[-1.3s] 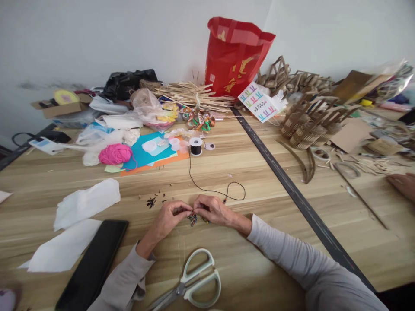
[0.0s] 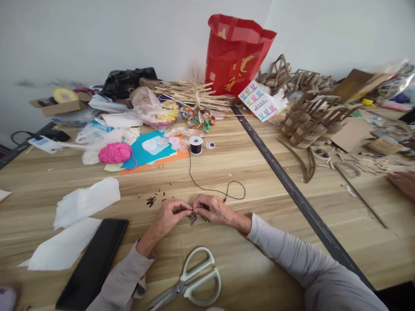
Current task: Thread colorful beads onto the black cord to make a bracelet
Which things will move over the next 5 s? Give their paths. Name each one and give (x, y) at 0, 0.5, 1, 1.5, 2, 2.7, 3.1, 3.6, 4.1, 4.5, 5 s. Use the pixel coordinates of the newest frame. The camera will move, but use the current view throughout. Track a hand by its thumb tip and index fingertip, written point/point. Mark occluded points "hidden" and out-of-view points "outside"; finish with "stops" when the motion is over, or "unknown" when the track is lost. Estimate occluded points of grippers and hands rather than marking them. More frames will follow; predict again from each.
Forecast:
black cord strung with beads: (205, 219) (205, 220) (205, 220) (205, 220) (204, 221) (201, 219) (196, 220) (198, 220) (203, 218) (208, 210) (213, 211)
right hand: (195, 211)/(195, 212) (193, 214)/(195, 212) (193, 213)/(195, 212) (193, 215)/(195, 213) (192, 217)/(194, 213) (197, 208)/(203, 217) (192, 220)/(195, 215) (192, 217)/(194, 215) (195, 210)/(197, 212) (201, 205)/(204, 206) (207, 202)/(209, 203)

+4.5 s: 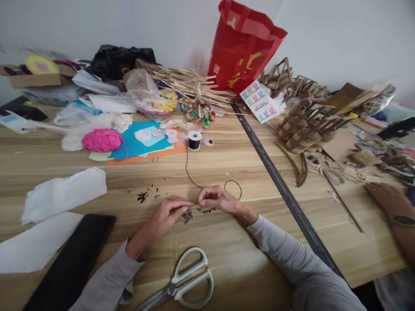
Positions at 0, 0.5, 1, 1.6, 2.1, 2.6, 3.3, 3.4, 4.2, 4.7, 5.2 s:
black cord strung with beads: (206, 210) (210, 211) (200, 211) (201, 210) (201, 210) (201, 210) (199, 209) (199, 209) (197, 211) stops
left hand: (188, 208)/(195, 207) (187, 207)/(194, 207) (185, 206)/(191, 206) (188, 210)/(191, 212) (189, 211)/(192, 213) (189, 212)/(191, 216) (187, 204)/(186, 203) stops

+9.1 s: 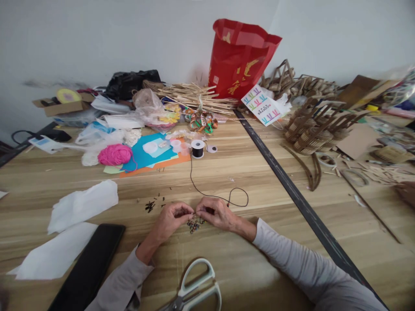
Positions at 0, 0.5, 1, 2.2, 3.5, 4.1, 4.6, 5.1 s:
right hand: (197, 213)/(197, 215) (197, 213)/(198, 215) (197, 213)/(198, 216) (197, 214)/(197, 216) (196, 215)/(199, 214) (196, 218)/(197, 217) (198, 221)/(199, 219) (198, 225)/(198, 218)

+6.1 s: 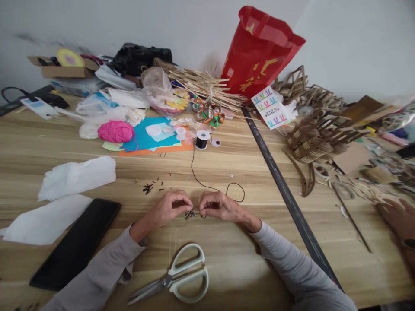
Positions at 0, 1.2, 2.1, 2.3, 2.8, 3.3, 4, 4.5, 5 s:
left hand: (193, 208)/(193, 210) (190, 216)/(194, 214) (183, 209)/(184, 211) (183, 210)/(185, 212) (183, 210)/(185, 212) (183, 209)/(184, 213) (188, 211)/(188, 213) (192, 214)/(191, 219) (191, 205)/(191, 207)

